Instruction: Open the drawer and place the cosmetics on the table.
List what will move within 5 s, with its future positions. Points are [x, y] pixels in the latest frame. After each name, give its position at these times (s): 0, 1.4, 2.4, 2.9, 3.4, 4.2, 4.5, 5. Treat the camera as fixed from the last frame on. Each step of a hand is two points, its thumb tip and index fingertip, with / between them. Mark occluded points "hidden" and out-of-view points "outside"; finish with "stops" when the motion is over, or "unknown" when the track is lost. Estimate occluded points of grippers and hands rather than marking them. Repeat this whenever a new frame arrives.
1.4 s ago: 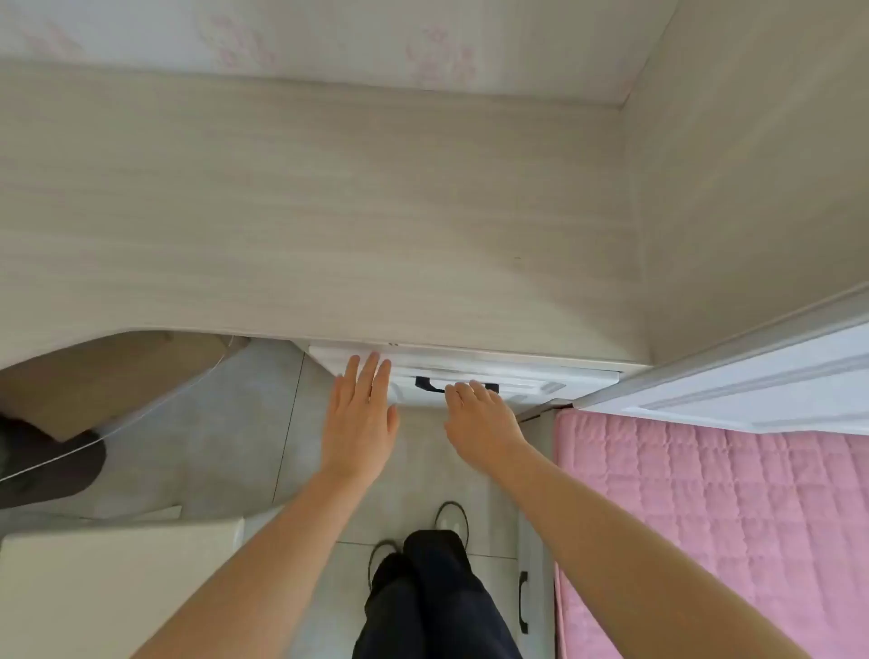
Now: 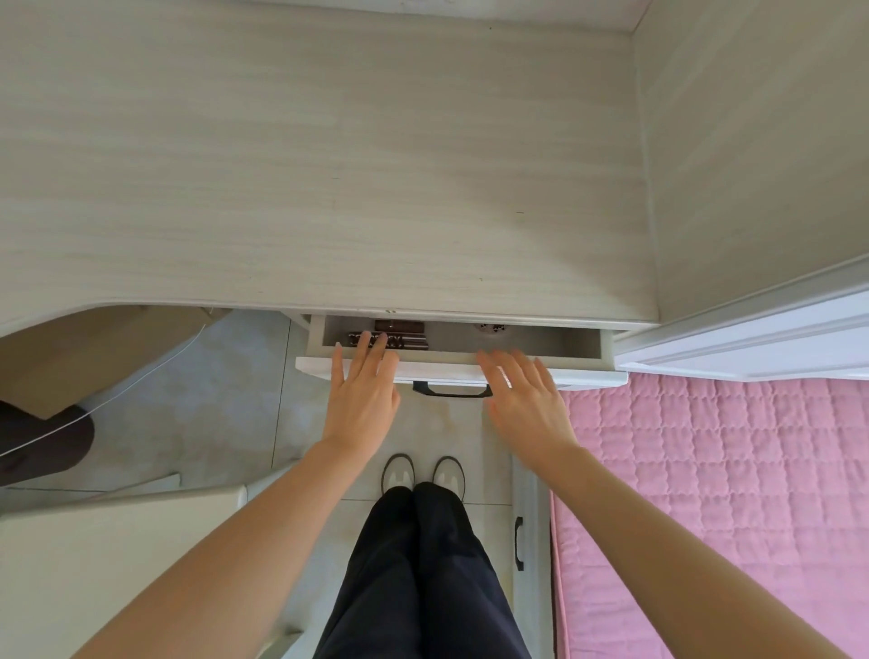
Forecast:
white wooden drawer with black handle: [459, 351] [454, 421] [455, 433] stops
clear jar with silver lid and ring: hidden [366, 394] [366, 394] [373, 392] [382, 399] [344, 315] [307, 215] [307, 133]
small white floral jar: hidden [491, 368] [491, 368] [489, 369] [485, 381] [432, 314] [414, 227] [384, 142]
left hand: [377, 389]/[385, 372] [391, 532]/[387, 498] [375, 413]/[361, 373] [381, 414]/[371, 376] [386, 409]/[381, 378] [347, 305]/[349, 272] [307, 203]/[307, 171] [308, 123]/[309, 90]
right hand: [505, 401]/[490, 360] [508, 554]/[497, 513] [482, 386]/[501, 352] [480, 382]/[500, 351] [480, 400]/[490, 360] [403, 323]/[434, 277] [384, 238]/[415, 191] [361, 152]/[390, 100]

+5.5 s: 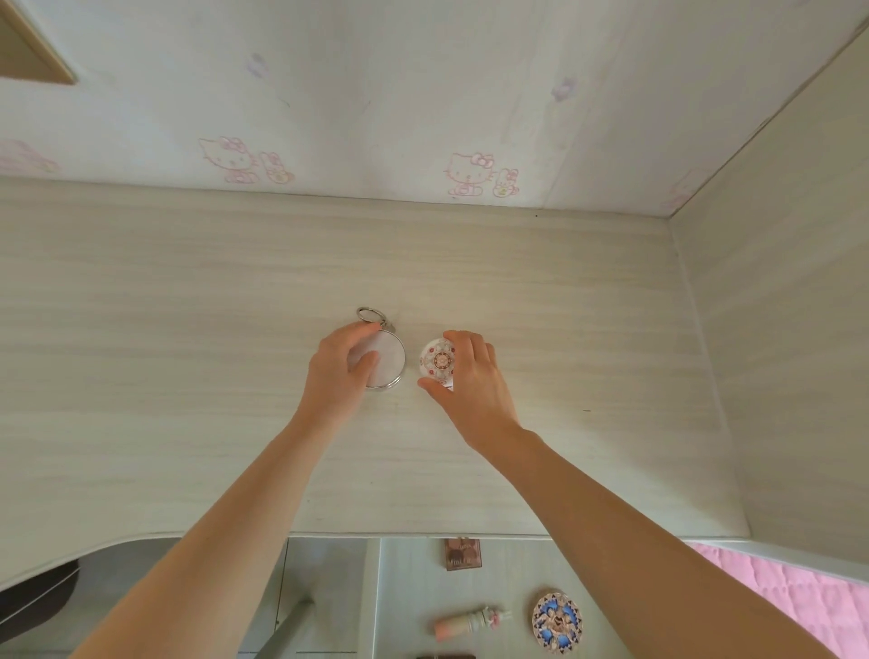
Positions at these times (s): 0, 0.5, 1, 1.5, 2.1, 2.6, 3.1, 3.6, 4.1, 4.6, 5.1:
square brown eyeshadow palette: [463, 553] [463, 553] [463, 553] [463, 553] [463, 553] [468, 547] [471, 569] [474, 619] [427, 585] [371, 455] [373, 426]
round blue and gold ornate compact: [557, 621] [557, 621] [557, 621] [557, 621] [557, 621] [555, 621] [556, 637] outside [546, 624] [456, 467] [440, 431]
left hand: [371, 355]/[378, 327] [398, 377]/[383, 328] [383, 441]/[379, 395] [441, 615]/[449, 573] [469, 590]/[461, 536] [463, 566]/[456, 522] [460, 584]/[469, 554] [468, 630]/[478, 595] [416, 598]/[416, 572] [358, 449]/[353, 429] [362, 424]/[347, 405]
right hand: [422, 379]/[448, 335] [421, 371]/[448, 319] [492, 425]/[515, 379] [556, 590]/[560, 534] [560, 644]/[567, 594] [548, 637]/[570, 591] [556, 640]/[565, 603] outside/[571, 627] [553, 611]/[553, 569] [465, 453]/[467, 417] [448, 418]/[455, 399]

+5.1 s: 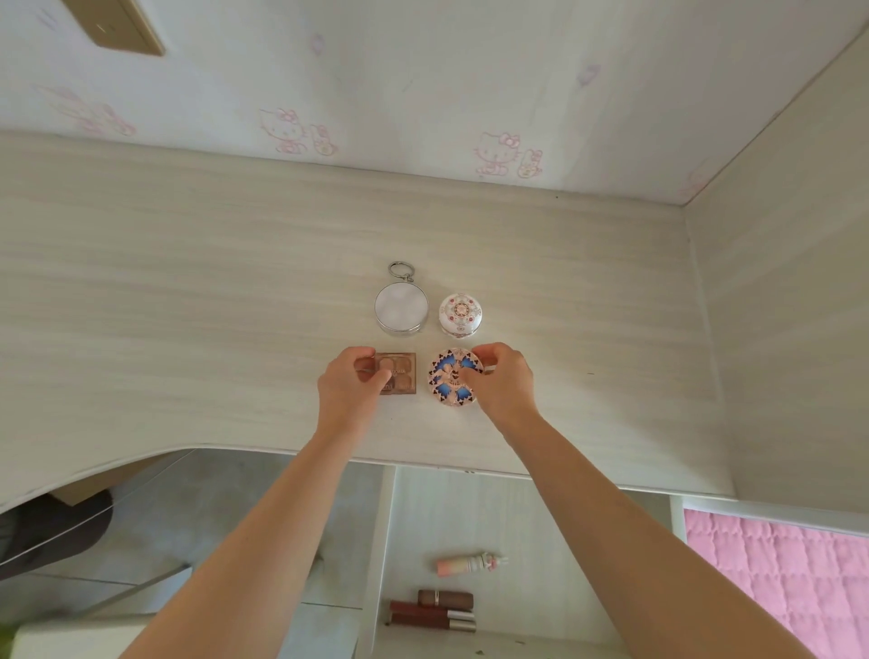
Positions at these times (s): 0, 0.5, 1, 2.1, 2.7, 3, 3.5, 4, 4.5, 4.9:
peach cosmetic tube with bunny cap: [468, 563] [468, 563] [468, 563] [468, 563] [465, 566] [481, 570] [460, 613] [504, 606] [497, 612] [494, 617]
short brown lipstick: [445, 599] [445, 599] [445, 599] [445, 599] [443, 597] [433, 581] [425, 573] [437, 596] [442, 610] [442, 617]
slim red lip gloss with silver cap: [432, 611] [432, 611] [432, 611] [432, 611] [432, 611] [432, 611] [433, 615] [473, 612] [471, 616] [468, 619]
left hand: [386, 367]/[374, 351] [394, 351]/[383, 339] [391, 382]/[388, 359] [447, 591]/[449, 579] [442, 600]/[439, 584] [437, 598]/[432, 579] [426, 596]/[421, 581] [437, 605]/[434, 611] [436, 622]/[431, 623] [436, 630]/[435, 630]
right hand: [463, 366]/[471, 352] [461, 354]/[467, 343] [494, 387]/[497, 364] [488, 575]/[469, 548] [496, 575]/[470, 547] [495, 590]/[488, 570] [461, 624]/[468, 611] [518, 624]/[512, 612] [491, 622]/[492, 615] [491, 630]/[491, 626]

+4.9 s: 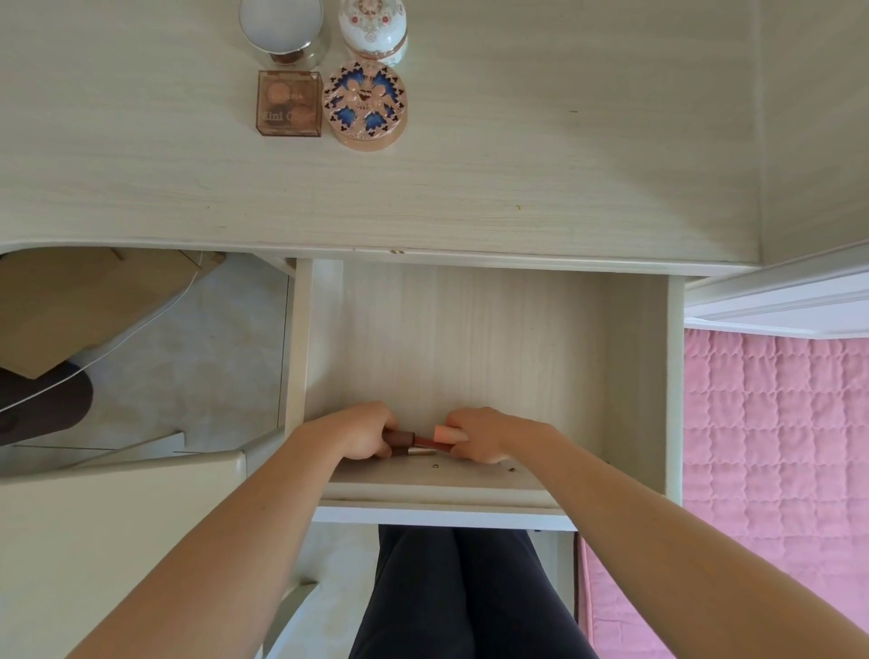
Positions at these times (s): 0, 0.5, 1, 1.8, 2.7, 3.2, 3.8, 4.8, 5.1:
peach cosmetic tube with bunny cap: [455, 436] [504, 385] [542, 299] [539, 78] [525, 69] stops
short brown lipstick: [396, 439] [400, 380] [435, 281] [468, 37] [467, 50] [459, 49] [451, 68] stops
slim red lip gloss with silver cap: [432, 443] [485, 390] [513, 302] [516, 107] [500, 93] [498, 71] stops
slim brown Colorkey lip gloss: [403, 451] [406, 396] [451, 310] [480, 74] [488, 85] [482, 80] stops
left hand: [389, 450]/[389, 450] [411, 396]/[415, 391] [451, 305]/[453, 307] [478, 57]/[479, 67] [468, 64]/[462, 75] [453, 55]/[447, 73] [435, 246]/[446, 201] [416, 535]/[415, 484] [397, 538]/[408, 484]
right hand: [451, 448]/[452, 444] [485, 398]/[490, 394] [521, 301]/[519, 305] [516, 84]/[521, 100] [527, 38]/[533, 69] [533, 52]/[536, 62] [535, 236]/[532, 191] [523, 523]/[508, 470] [537, 516]/[508, 472]

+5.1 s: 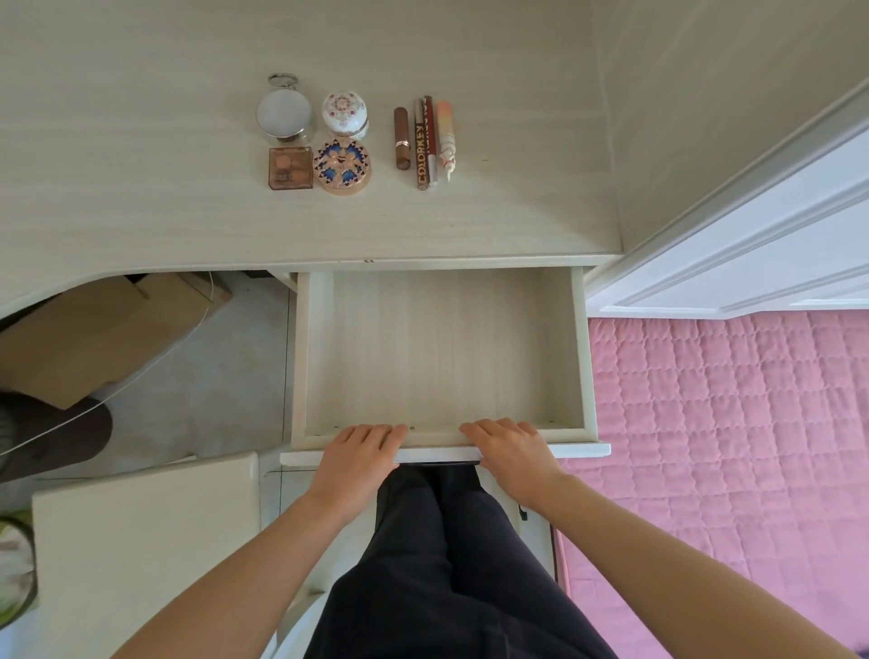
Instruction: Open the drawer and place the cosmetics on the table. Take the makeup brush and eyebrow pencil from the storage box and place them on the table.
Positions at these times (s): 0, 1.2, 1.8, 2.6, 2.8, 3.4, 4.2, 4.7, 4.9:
white wooden drawer with black handle: [443, 367] [443, 320] [441, 318] [441, 300] [440, 293] [436, 282] stops
left hand: [383, 482]/[390, 440] [391, 346]/[388, 319] [357, 346]/[365, 358] [358, 306]/[362, 311] [362, 296]/[366, 299] [362, 285]/[365, 275] [371, 304]/[383, 287] [448, 383]/[470, 355] [494, 441]/[519, 411]
right hand: [490, 456]/[466, 424] [490, 342]/[468, 316] [513, 345]/[505, 361] [511, 306]/[514, 305] [509, 291]/[514, 295] [513, 286]/[507, 271] [504, 329]/[509, 313] [516, 445]/[535, 420] [527, 535]/[578, 512]

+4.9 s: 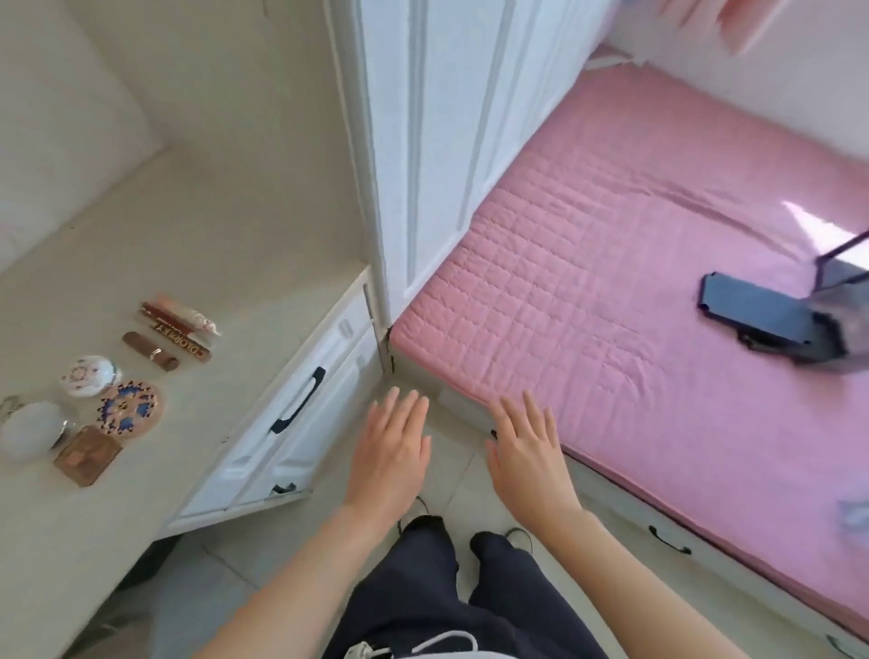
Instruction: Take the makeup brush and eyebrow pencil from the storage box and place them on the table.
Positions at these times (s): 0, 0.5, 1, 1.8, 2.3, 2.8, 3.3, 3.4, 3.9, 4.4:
left hand: [423, 435]/[417, 403] [651, 529]/[642, 490] outside outside outside outside outside outside outside outside
right hand: [497, 456]/[502, 412] [664, 582]/[699, 545] outside outside outside outside outside outside outside outside

